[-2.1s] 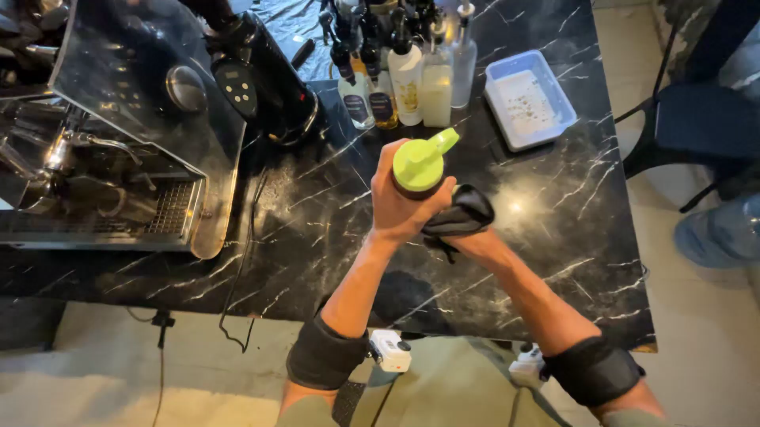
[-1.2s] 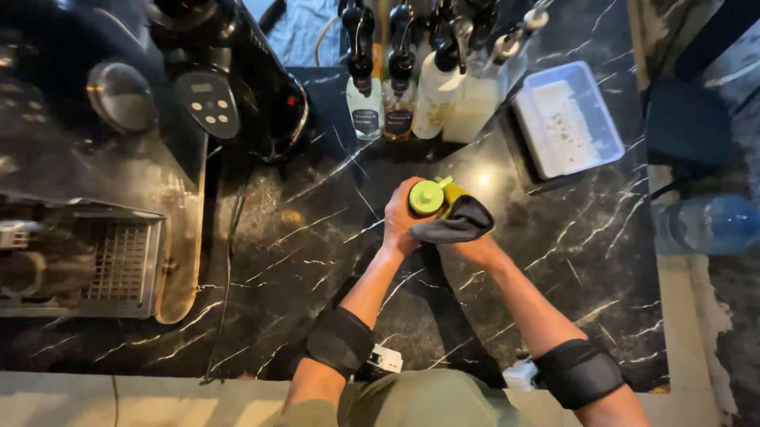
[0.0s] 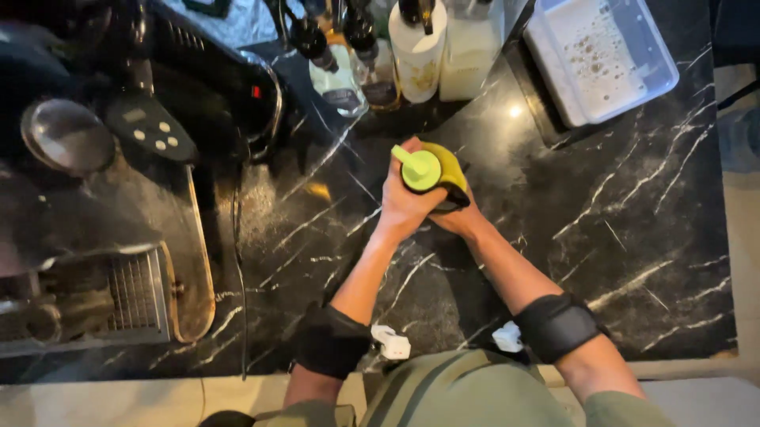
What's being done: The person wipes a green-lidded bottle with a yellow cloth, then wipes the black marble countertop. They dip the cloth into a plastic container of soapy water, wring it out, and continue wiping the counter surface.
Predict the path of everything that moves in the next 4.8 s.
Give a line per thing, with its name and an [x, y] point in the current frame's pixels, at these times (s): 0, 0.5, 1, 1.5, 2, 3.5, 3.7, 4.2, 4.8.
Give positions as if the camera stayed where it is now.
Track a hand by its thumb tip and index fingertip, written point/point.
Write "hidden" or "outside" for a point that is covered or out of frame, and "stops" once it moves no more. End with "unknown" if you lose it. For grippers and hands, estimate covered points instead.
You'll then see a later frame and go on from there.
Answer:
squeeze bottle with green lid: [422, 180] [407, 180] [402, 182] [380, 227] [420, 216] stops
yellow and dark gray cloth: [448, 176] [439, 165] [451, 202] [529, 286] [473, 278] [432, 318] [426, 337] [434, 343] [422, 246]
left hand: [444, 191]/[416, 149] [438, 177]/[412, 144] [451, 204]/[433, 169] [442, 331]/[436, 267] [492, 310]/[443, 253] [415, 363]/[402, 324] [399, 361]/[387, 340] [392, 346]/[391, 332] [375, 223]/[376, 202]
right hand: [413, 200]/[424, 149] [411, 182]/[419, 145] [419, 220]/[426, 163] [477, 316]/[462, 288] [477, 228]/[442, 229] [460, 328]/[442, 307] [457, 342]/[441, 328] [478, 358]/[465, 336] [453, 209]/[445, 186]

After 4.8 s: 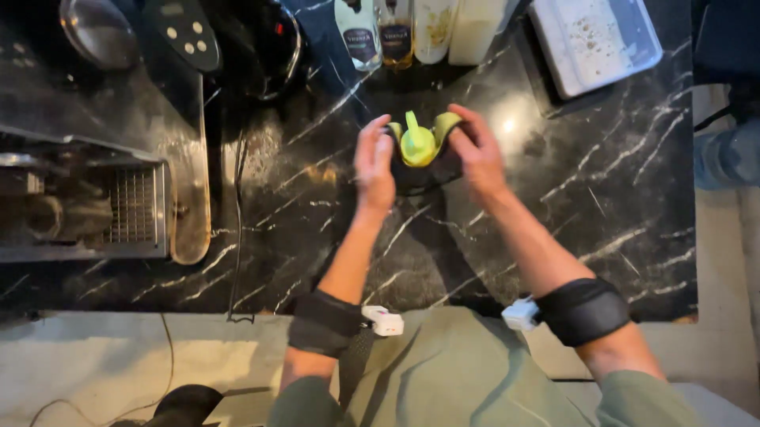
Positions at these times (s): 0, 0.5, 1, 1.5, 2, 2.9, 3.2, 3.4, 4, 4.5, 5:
squeeze bottle with green lid: [418, 154] [421, 153] [425, 143] [425, 138] [426, 139] [431, 148] [430, 150] [427, 148] [453, 114] [467, 104] [465, 108]
yellow and dark gray cloth: [425, 168] [428, 131] [428, 163] [428, 139] [435, 129] [449, 174] [463, 159] [464, 144] [496, 146] stops
left hand: [384, 142]/[387, 123] [410, 146]/[404, 130] [387, 165]/[385, 153] [412, 126]/[416, 108] [404, 136]/[410, 122] [418, 192]/[411, 180] [453, 156]/[424, 115] [456, 148]/[429, 111] [484, 117]/[462, 81] [497, 106]/[479, 72] [492, 112]/[475, 81]
right hand: [457, 132]/[452, 113] [439, 132]/[428, 129] [464, 154]/[465, 142] [437, 127]/[431, 120] [442, 127]/[436, 115] [486, 159]/[484, 156] [460, 135]/[449, 119] [448, 151]/[444, 139] [519, 62]/[523, 47] outside [556, 8]/[562, 6]

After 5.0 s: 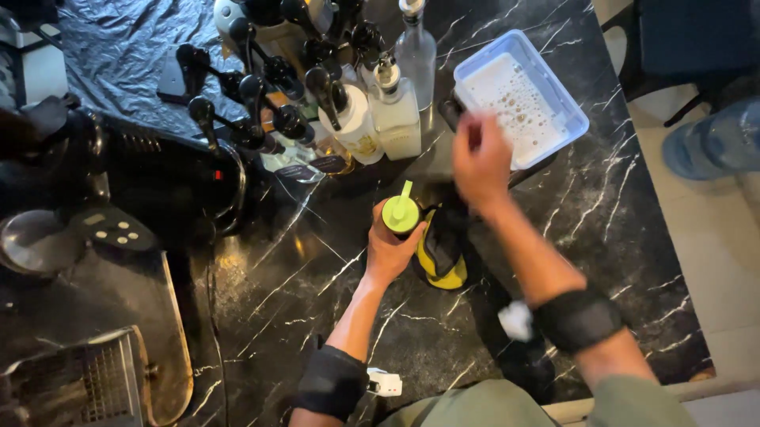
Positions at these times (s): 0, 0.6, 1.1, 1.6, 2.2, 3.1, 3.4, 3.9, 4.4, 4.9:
squeeze bottle with green lid: [400, 221] [354, 286] [351, 278] [350, 269] [325, 287] [347, 293] [358, 274] [369, 267] stops
yellow and dark gray cloth: [442, 249] [392, 258] [375, 259] [385, 287] [380, 308] [396, 369] [421, 323] [402, 342] [359, 392] [354, 309]
left hand: [425, 226]/[399, 200] [372, 302]/[330, 266] [365, 268]/[338, 258] [375, 280]/[354, 260] [368, 331]/[346, 298] [382, 368]/[358, 321] [382, 311]/[349, 287] [351, 324]/[319, 284] [327, 421]/[323, 395] [326, 315]/[317, 290]
right hand: [453, 131]/[459, 127] [404, 255]/[390, 243] [371, 250]/[369, 240] [379, 265]/[368, 255] [390, 270]/[367, 283] [398, 374]/[374, 324] [427, 317]/[420, 310] [390, 337]/[391, 334] [406, 393]/[396, 375] [382, 302]/[382, 282]

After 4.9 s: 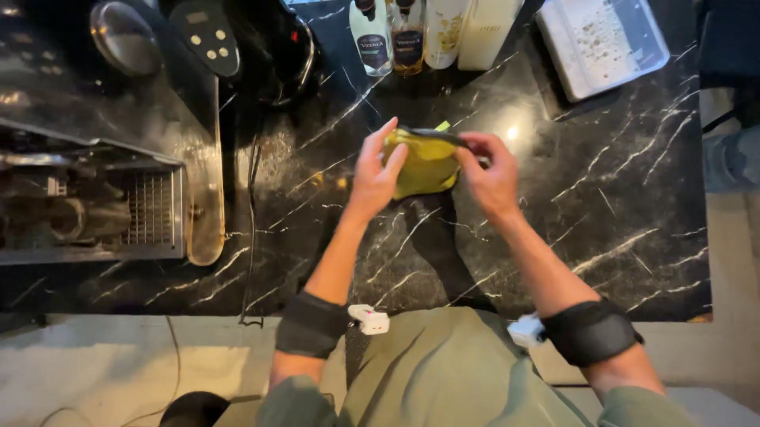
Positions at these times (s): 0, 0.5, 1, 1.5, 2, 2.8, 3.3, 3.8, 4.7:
squeeze bottle with green lid: [430, 148] [426, 145] [419, 153] [419, 144] [417, 144] [421, 143] [424, 126] [427, 126] [437, 144]
yellow and dark gray cloth: [422, 164] [421, 139] [422, 165] [433, 157] [437, 141] [443, 145] [437, 112] [448, 110] [458, 193]
left hand: [404, 152]/[401, 126] [411, 125]/[417, 113] [416, 170]/[397, 140] [433, 157]/[422, 111] [438, 142]/[424, 114] [440, 148]/[424, 116] [440, 131]/[426, 108] [430, 145]/[432, 121] [446, 225]/[440, 193]
right hand: [455, 155]/[459, 138] [437, 134]/[440, 122] [438, 160]/[443, 141] [448, 150]/[446, 129] [431, 158]/[427, 127] [449, 167]/[444, 146] [416, 132]/[445, 90] [413, 126]/[431, 94] [460, 177]/[478, 151]

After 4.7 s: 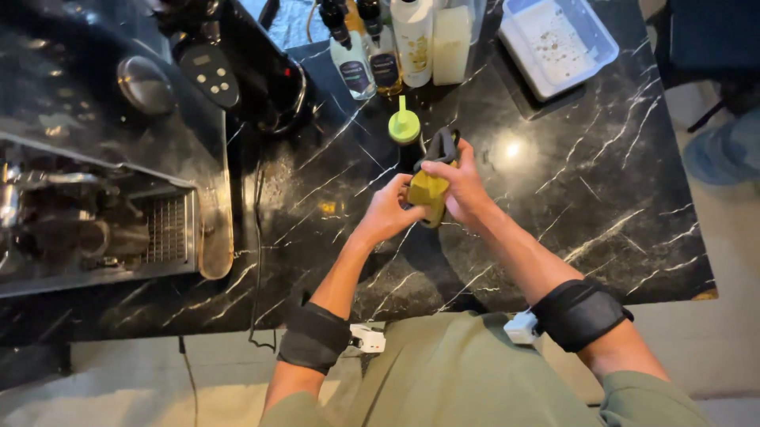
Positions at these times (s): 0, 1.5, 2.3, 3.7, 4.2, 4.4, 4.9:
squeeze bottle with green lid: [406, 138] [409, 139] [412, 143] [408, 156] [472, 125] [497, 85] [482, 51]
yellow and dark gray cloth: [432, 181] [400, 135] [404, 135] [422, 135] stops
left hand: [425, 211]/[417, 184] [383, 121]/[398, 112] [388, 115]/[402, 104] [397, 133]/[391, 109] [488, 109]/[470, 73] [496, 108]/[484, 69] [493, 121]/[480, 87]
right hand: [429, 163]/[444, 141] [418, 118]/[408, 113] [423, 107]/[409, 105] [421, 139]/[426, 116] [473, 99]/[495, 68] [489, 59]/[524, 36] [497, 47]/[512, 27]

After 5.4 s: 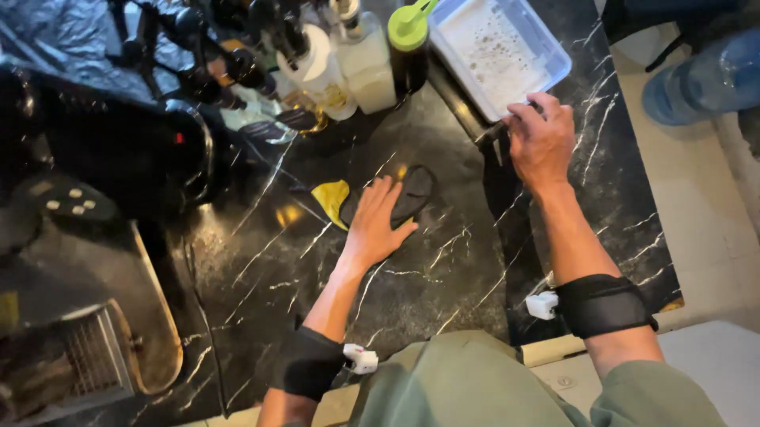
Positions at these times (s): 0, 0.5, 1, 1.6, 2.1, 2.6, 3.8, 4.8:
yellow and dark gray cloth: [378, 199] [427, 162] [439, 222] [394, 268] [394, 230] [578, 228] [598, 269] [362, 261]
left hand: [414, 222]/[394, 180] [430, 198]/[403, 158] [430, 219]/[418, 200] [328, 330]/[317, 311] [330, 324]/[315, 309] [329, 308]/[310, 301] [359, 382]/[358, 374] outside
right hand: [507, 121]/[512, 108] [439, 192]/[447, 164] [479, 200]/[483, 194] [415, 276]/[412, 250] [372, 239]/[373, 204] [548, 203]/[586, 183] [557, 253]/[592, 224] [319, 280]/[326, 240]

